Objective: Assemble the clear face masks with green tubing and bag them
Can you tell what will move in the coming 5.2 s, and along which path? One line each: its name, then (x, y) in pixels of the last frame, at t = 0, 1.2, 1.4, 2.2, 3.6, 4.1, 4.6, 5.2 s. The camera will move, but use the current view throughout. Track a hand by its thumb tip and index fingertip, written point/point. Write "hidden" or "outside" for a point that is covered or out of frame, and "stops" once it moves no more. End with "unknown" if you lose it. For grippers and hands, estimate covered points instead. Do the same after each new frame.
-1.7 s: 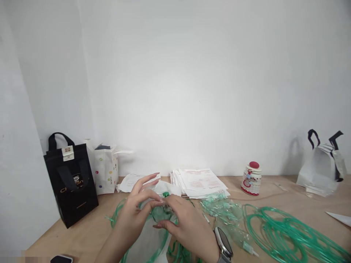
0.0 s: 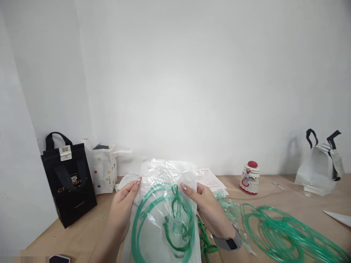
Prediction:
white and clear pouch with mask and tubing: (163, 218) (158, 232) (142, 225) (143, 222) (141, 178) (143, 177) (138, 179) (138, 179)
coil of green tubing: hidden hidden hidden hidden (160, 233) (160, 233) (156, 245) (155, 227)
left hand: (143, 180)/(148, 184) (153, 203)/(156, 212) (139, 197)/(142, 203) (142, 194)/(140, 201) (150, 186)/(148, 180) (147, 185)/(145, 179) (148, 191)/(147, 185) (161, 201)/(165, 192)
right hand: (184, 184)/(179, 186) (172, 212)/(175, 204) (182, 215)/(186, 215) (185, 184)/(186, 193) unknown

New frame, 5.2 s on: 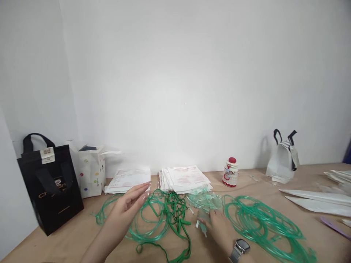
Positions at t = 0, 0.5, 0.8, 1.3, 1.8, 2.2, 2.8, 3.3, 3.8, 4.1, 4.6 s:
clear face mask: (205, 221) (187, 210) (180, 226) (150, 198) (123, 194) (125, 194) (135, 188) (135, 190) stops
left hand: (149, 194)/(153, 186) (150, 205)/(155, 192) (187, 248)/(174, 225) (161, 203)/(151, 205) (124, 189)/(124, 196) (125, 188)/(127, 193) (127, 182)/(134, 184) stops
right hand: (203, 217)/(205, 218) (191, 200)/(190, 199) (181, 206)/(178, 199) (194, 225)/(187, 216) (190, 219)/(186, 220) (190, 216)/(184, 216) (182, 183)/(180, 186) (187, 220)/(187, 218) (186, 216)/(184, 214) (187, 214)/(185, 215) (191, 206)/(190, 210)

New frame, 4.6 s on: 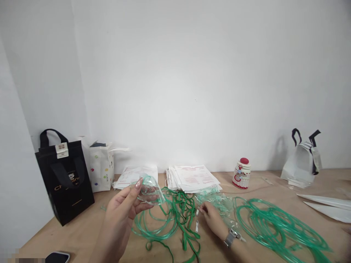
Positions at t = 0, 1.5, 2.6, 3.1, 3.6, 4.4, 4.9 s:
clear face mask: (150, 191) (162, 195) (159, 192) (151, 196) (152, 198) (156, 191) (167, 198)
metal nose clip: (197, 212) (172, 196) (170, 200) (174, 199) (173, 208) (179, 196) (183, 196)
left hand: (142, 182)/(148, 184) (168, 196)/(167, 195) (156, 186)/(160, 187) (145, 182)/(149, 184) (147, 187)/(149, 187) (143, 185)/(157, 186) (152, 195)/(162, 195)
right hand: (201, 207)/(200, 211) (179, 189)/(179, 197) (179, 191)/(184, 207) (180, 188)/(185, 205) (178, 194)/(184, 212) (186, 186)/(190, 203) (187, 186)/(191, 199)

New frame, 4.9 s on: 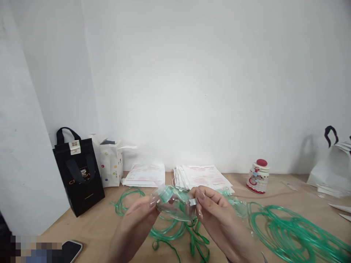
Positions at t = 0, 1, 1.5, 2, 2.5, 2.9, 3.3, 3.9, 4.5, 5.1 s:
clear face mask: (174, 203) (175, 210) (172, 211) (172, 212) (171, 229) (177, 227) (181, 221) (181, 222) (180, 228) (176, 228)
metal nose clip: (192, 202) (184, 191) (181, 198) (179, 200) (173, 213) (176, 213) (179, 211) (182, 211) (180, 211) (177, 213)
left hand: (157, 198)/(168, 199) (179, 215)/(173, 183) (179, 213)/(172, 193) (183, 218)/(174, 199) (167, 205)/(164, 208) (169, 205)/(167, 210) (170, 205)/(163, 214) (173, 207)/(160, 215) (175, 207)/(174, 216) (174, 212)/(175, 222)
right hand: (196, 190)/(200, 206) (191, 189)/(189, 204) (189, 191)/(188, 206) (188, 194)/(189, 212) (184, 189)/(177, 197) (183, 196)/(178, 208) (191, 197)/(189, 213) (190, 199)/(186, 217) (189, 202)/(188, 219) (183, 203)/(182, 219)

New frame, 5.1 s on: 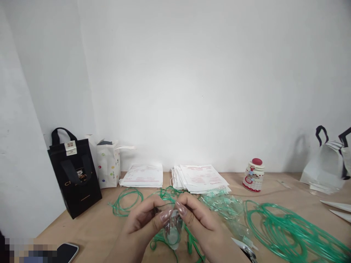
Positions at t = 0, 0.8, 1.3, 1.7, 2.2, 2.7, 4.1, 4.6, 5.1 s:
clear face mask: (172, 226) (174, 227) (174, 227) (173, 231) (174, 231) (175, 231) (179, 231) (175, 232) (174, 223)
left hand: (170, 211)/(171, 220) (170, 207)/(173, 215) (155, 193)/(165, 210) (160, 203)/(163, 220) (160, 204)/(161, 222) (162, 209)/(162, 230) (168, 205)/(170, 219) (168, 209)/(169, 222) (149, 188)/(165, 203)
right hand: (179, 202)/(178, 218) (180, 198)/(176, 210) (182, 198)/(182, 211) (179, 201)/(182, 214) (177, 206)/(184, 216) (178, 202)/(181, 213) (179, 201)/(181, 215) (180, 198)/(174, 199) (178, 191)/(174, 203)

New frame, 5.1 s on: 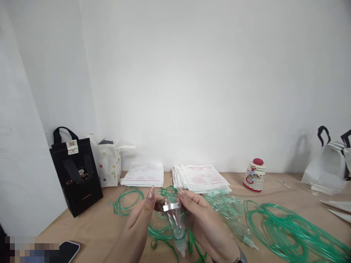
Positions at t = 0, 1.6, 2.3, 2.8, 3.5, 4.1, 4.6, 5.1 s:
clear face mask: (176, 222) (159, 203) (167, 212) (172, 208) (174, 210) (176, 213) (172, 210) (172, 220)
metal nose clip: (172, 207) (160, 188) hidden hidden hidden hidden hidden hidden
green elastic strap: hidden (170, 237) (194, 220) (197, 231) (199, 239) (197, 242) (202, 239) (194, 254)
left hand: (151, 187)/(167, 202) (155, 186)/(153, 197) (167, 190)/(162, 205) (162, 198)/(174, 202) (164, 211)/(172, 199) (169, 221)/(176, 206) (163, 215)/(170, 199) (159, 217)/(172, 206)
right hand: (180, 190)/(176, 202) (156, 216)/(154, 217) (186, 186)/(185, 191) (186, 189)/(186, 194) (191, 189)/(187, 193) (189, 190)/(191, 201) (189, 194)/(180, 199) (183, 211)/(187, 224)

